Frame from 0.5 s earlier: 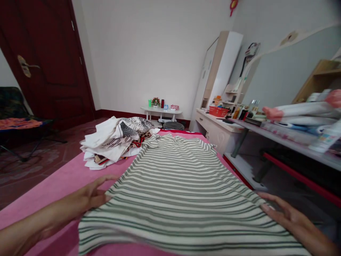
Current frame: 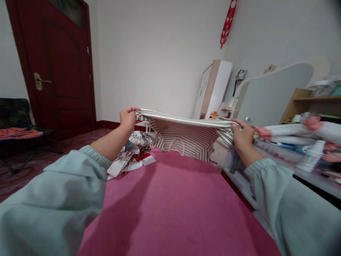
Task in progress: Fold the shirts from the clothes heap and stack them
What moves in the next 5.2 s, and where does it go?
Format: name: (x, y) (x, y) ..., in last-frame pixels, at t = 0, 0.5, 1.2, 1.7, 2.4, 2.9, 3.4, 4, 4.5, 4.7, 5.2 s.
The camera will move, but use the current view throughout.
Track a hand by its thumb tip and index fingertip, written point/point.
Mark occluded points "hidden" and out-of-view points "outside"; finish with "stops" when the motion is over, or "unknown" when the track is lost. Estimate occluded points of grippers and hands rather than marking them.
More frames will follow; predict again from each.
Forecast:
green and white striped shirt: (184, 132) (178, 188) (175, 204) (180, 189) (173, 184) (174, 183) (177, 187) (158, 180) (162, 177) (161, 176) (159, 172)
left hand: (137, 114)/(140, 111) (125, 168)/(128, 168) (101, 217)/(107, 218) (162, 173)/(162, 170) (164, 170)/(163, 164) (164, 170)/(163, 164) (164, 170)/(163, 164) (164, 170)/(162, 164) (164, 169)/(163, 164) (164, 169)/(163, 164) (164, 169)/(158, 161)
right hand: (232, 125)/(230, 120) (237, 197)/(231, 194) outside/(250, 255) unknown

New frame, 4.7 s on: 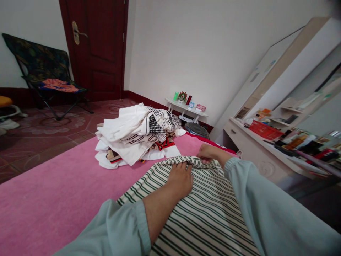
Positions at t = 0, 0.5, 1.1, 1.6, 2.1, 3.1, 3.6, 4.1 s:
green and white striped shirt: (202, 203) (202, 198) (200, 193) (200, 193) (200, 193) (205, 199) (203, 200) (200, 200)
left hand: (194, 175)/(192, 166) (193, 174)/(185, 159) (193, 174)/(186, 159) stops
right hand: (196, 158)/(198, 157) (184, 149)/(186, 143) (206, 153)/(211, 148) (189, 141)/(190, 134) (179, 138)/(180, 132) (228, 182)/(224, 177) (254, 169)/(257, 167) (215, 160)/(218, 156)

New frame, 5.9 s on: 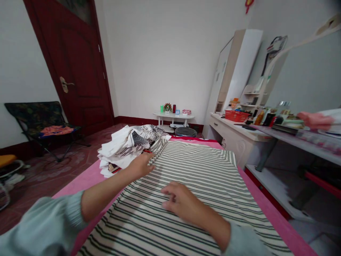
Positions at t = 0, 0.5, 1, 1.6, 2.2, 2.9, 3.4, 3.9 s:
green and white striped shirt: (189, 185) (191, 186) (196, 190) (185, 199) (191, 201) (202, 191) (202, 189) (204, 190)
left hand: (153, 166)/(155, 156) (158, 147)/(156, 144) unknown
right hand: (165, 207)/(161, 196) (136, 246)/(134, 233) (166, 184)/(162, 182) (185, 170)/(190, 166) unknown

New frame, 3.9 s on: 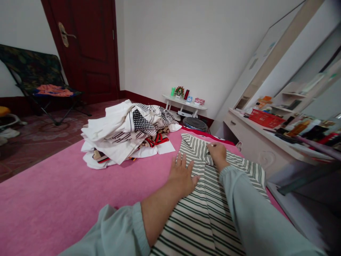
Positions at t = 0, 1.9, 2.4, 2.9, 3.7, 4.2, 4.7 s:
green and white striped shirt: (207, 196) (211, 199) (210, 200) (207, 204) (207, 204) (206, 216) (206, 211)
right hand: (209, 145)/(210, 146) (212, 150)/(215, 157) (219, 155)/(216, 149) (202, 149)/(205, 145) outside unknown

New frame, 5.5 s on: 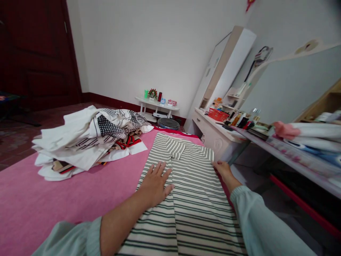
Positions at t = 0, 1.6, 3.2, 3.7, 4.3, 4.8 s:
green and white striped shirt: (184, 192) hidden (171, 191) (171, 192) (167, 182) (165, 176)
left hand: (175, 185)/(172, 170) (174, 185)/(171, 169) (173, 152)/(169, 149) (170, 142)/(172, 140) (164, 152)/(167, 150) (164, 153)/(168, 152)

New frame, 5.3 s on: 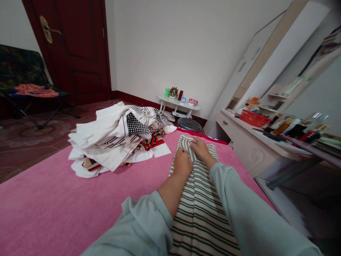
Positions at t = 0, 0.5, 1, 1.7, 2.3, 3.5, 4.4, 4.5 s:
green and white striped shirt: (196, 192) (208, 242) (208, 242) (208, 242) (208, 240) (264, 227) (204, 184) (204, 183)
left hand: (188, 157)/(191, 156) (187, 158)/(185, 156) (185, 165)/(189, 159) (187, 163)/(193, 163) (173, 171)/(180, 172) (190, 153)/(188, 151) (183, 149)/(185, 145) (184, 146)/(186, 143)
right hand: (193, 141)/(193, 136) (207, 154)/(211, 150) (211, 224)/(200, 211) outside outside unknown

